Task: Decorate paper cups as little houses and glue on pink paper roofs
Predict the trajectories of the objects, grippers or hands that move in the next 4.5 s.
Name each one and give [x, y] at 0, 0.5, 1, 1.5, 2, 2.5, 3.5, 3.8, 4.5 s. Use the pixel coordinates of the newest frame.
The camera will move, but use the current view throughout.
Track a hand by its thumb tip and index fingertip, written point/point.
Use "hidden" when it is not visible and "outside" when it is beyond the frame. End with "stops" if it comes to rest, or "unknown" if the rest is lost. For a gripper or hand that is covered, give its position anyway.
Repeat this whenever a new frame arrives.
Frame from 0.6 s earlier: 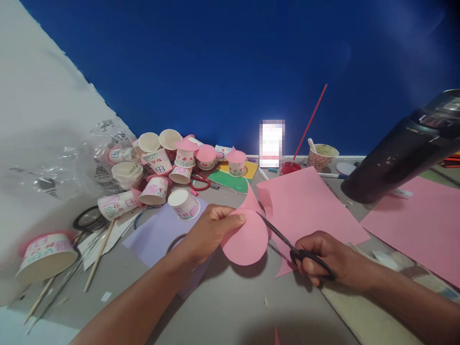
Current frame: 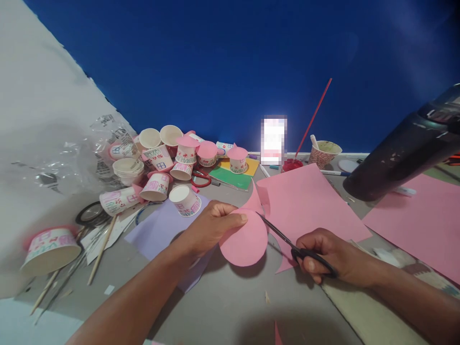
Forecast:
pink paper circle: [244, 240] [244, 243] [244, 242] [246, 242] [246, 241] [246, 241] [242, 246] [242, 251] [241, 259]
black-handled scissors: [294, 247] [294, 249] [295, 249] [296, 250] [296, 249] [296, 249] [295, 252] [295, 254] [294, 257]
left hand: [249, 217]/[235, 234] [251, 222]/[234, 237] [251, 221]/[233, 237] [252, 220]/[232, 236] [253, 220]/[239, 238] [252, 221]/[238, 238] [251, 224]/[236, 240] [251, 229]/[240, 246] [252, 237]/[234, 251]
right hand: [298, 269]/[312, 274] [298, 271]/[312, 276] [298, 271]/[311, 276] [299, 268]/[311, 275] [301, 269]/[311, 275] [299, 270]/[312, 275] [301, 275]/[314, 278] [300, 279]/[314, 279] [301, 283]/[312, 283]

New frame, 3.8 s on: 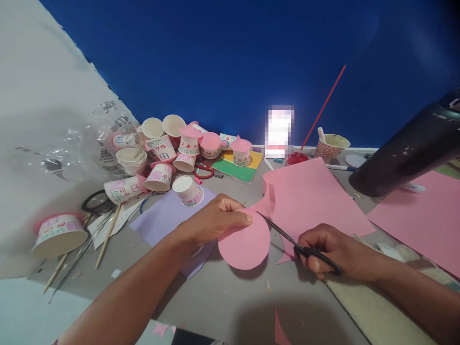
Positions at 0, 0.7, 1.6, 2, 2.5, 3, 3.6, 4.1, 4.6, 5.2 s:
pink paper circle: [244, 241] [243, 248] [241, 257] [240, 264] [238, 268] [239, 274] [245, 239] [243, 243] [244, 247] [244, 251]
black-handled scissors: [297, 245] [296, 248] [299, 254] [299, 259] [299, 260] [299, 263] [298, 245] [296, 247] [299, 248] [298, 251]
left hand: [254, 219]/[242, 236] [255, 227]/[236, 240] [254, 237]/[235, 247] [257, 245]/[235, 253] [257, 249]/[228, 250] [260, 255]/[231, 257] [255, 221]/[232, 230] [254, 225]/[228, 230] [256, 229]/[249, 243] [260, 234]/[250, 247]
right hand: [302, 269]/[315, 270] [303, 273]/[314, 274] [301, 280]/[319, 280] [304, 290]/[315, 283] [302, 290]/[319, 283] [304, 292]/[322, 283] [303, 268]/[316, 270] [301, 271]/[316, 270] [305, 273]/[314, 272] [302, 276]/[313, 277]

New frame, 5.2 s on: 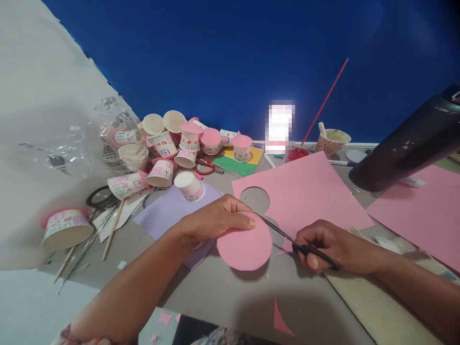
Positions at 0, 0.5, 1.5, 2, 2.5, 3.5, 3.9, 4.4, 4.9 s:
pink paper circle: [244, 242] [244, 242] [251, 212] [252, 199] [259, 213] [266, 224] [281, 185] [277, 186] [280, 193]
black-handled scissors: [297, 243] [296, 244] [311, 215] [314, 199] [310, 193] [305, 211] [306, 206] [310, 206] [310, 203]
pink paper sheet with cutouts: [310, 196] [310, 196] [310, 196] [310, 196] [298, 204] [302, 216] [294, 210] stops
left hand: [260, 226]/[251, 239] [258, 226]/[252, 238] [255, 198]/[254, 205] [251, 193]/[259, 194] [257, 201]/[259, 206] [268, 209]/[265, 222] [280, 181]/[277, 185] [280, 186]/[273, 188] [288, 193]/[284, 194]
right hand: [300, 266]/[311, 268] [298, 264]/[311, 265] [311, 231]/[301, 239] [306, 205]/[317, 214] [307, 206]/[311, 204] [302, 223]/[309, 228] [309, 218]/[307, 214] [313, 219]/[320, 217] [314, 213]/[307, 204]

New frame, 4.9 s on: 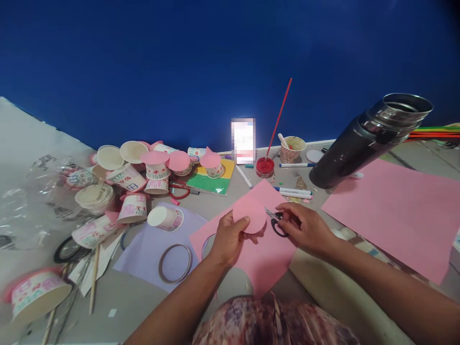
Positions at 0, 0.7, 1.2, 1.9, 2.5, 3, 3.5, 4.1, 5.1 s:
pink paper circle: [249, 215] [267, 228] [269, 228] [271, 229] [271, 229] [272, 230] [272, 231] [272, 231] [266, 225]
left hand: [255, 217]/[254, 213] [276, 233]/[274, 226] [275, 229]/[274, 236] [276, 228]/[274, 239] [275, 226]/[273, 240] [276, 230]/[273, 242] [280, 236]/[270, 246] [281, 237]/[270, 247] [274, 230]/[265, 241]
right hand: [281, 222]/[276, 214] [274, 228]/[278, 225] [275, 227]/[271, 217] [274, 228]/[272, 224] [273, 232]/[270, 225] [273, 234]/[269, 229] [273, 235]/[267, 225] [273, 239]/[265, 225] [277, 229]/[277, 214]

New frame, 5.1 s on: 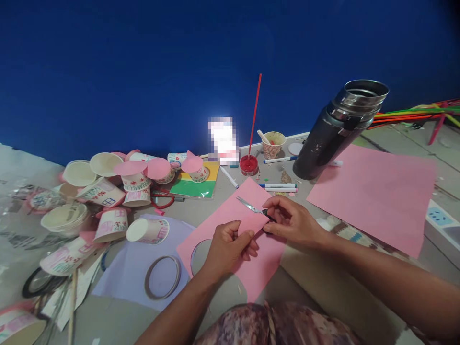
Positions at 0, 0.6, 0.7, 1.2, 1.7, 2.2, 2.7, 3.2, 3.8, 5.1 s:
pink paper circle: [252, 225] [253, 232] [256, 235] [259, 244] [261, 236] [256, 228] [260, 236] [238, 216] [220, 207] [217, 209]
black-handled scissors: [259, 211] [259, 211] [259, 211] [259, 211] [259, 211] [259, 211] [259, 211] [264, 222] [263, 221] [261, 236]
left hand: [259, 230]/[252, 243] [257, 231]/[256, 225] [260, 234]/[257, 223] [256, 240]/[259, 247] [259, 247]/[260, 226] [249, 234]/[253, 235] [259, 238]/[252, 244] [233, 221]/[231, 227] [218, 214]/[212, 224] [209, 218]/[209, 231]
right hand: [263, 228]/[262, 213] [267, 223]/[269, 229] [268, 223]/[268, 226] [264, 231]/[269, 237] [267, 223]/[275, 231] [266, 223]/[266, 220] [264, 226]/[276, 232] [269, 219]/[269, 220] [273, 226]/[277, 228] [261, 251]/[269, 249]

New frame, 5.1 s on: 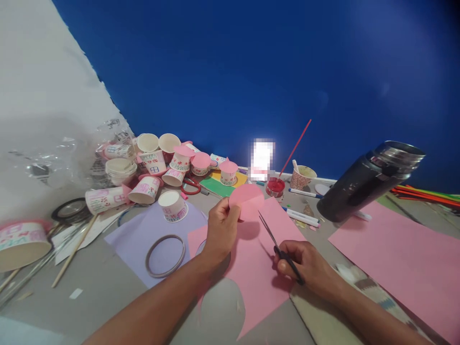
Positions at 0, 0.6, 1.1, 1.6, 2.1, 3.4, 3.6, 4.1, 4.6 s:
pink paper circle: [247, 202] [253, 208] [255, 209] [255, 209] [256, 211] [255, 216] [255, 216] [253, 214] [249, 206]
black-handled scissors: [278, 249] [279, 251] [279, 250] [278, 249] [279, 249] [278, 254] [278, 254] [279, 254] [286, 233]
left hand: [238, 208]/[234, 219] [244, 211]/[240, 224] [247, 212]/[243, 225] [247, 213]/[244, 225] [249, 214]/[247, 225] [256, 216]/[255, 222] [257, 216]/[254, 222] [255, 213]/[250, 217] [254, 211]/[245, 218]
right hand: [275, 265]/[282, 269] [274, 263]/[284, 268] [273, 263]/[285, 268] [274, 262]/[288, 267] [274, 262]/[288, 269] [275, 267]/[290, 273] [275, 267]/[291, 273] [275, 270]/[286, 273] [288, 242]/[288, 237]

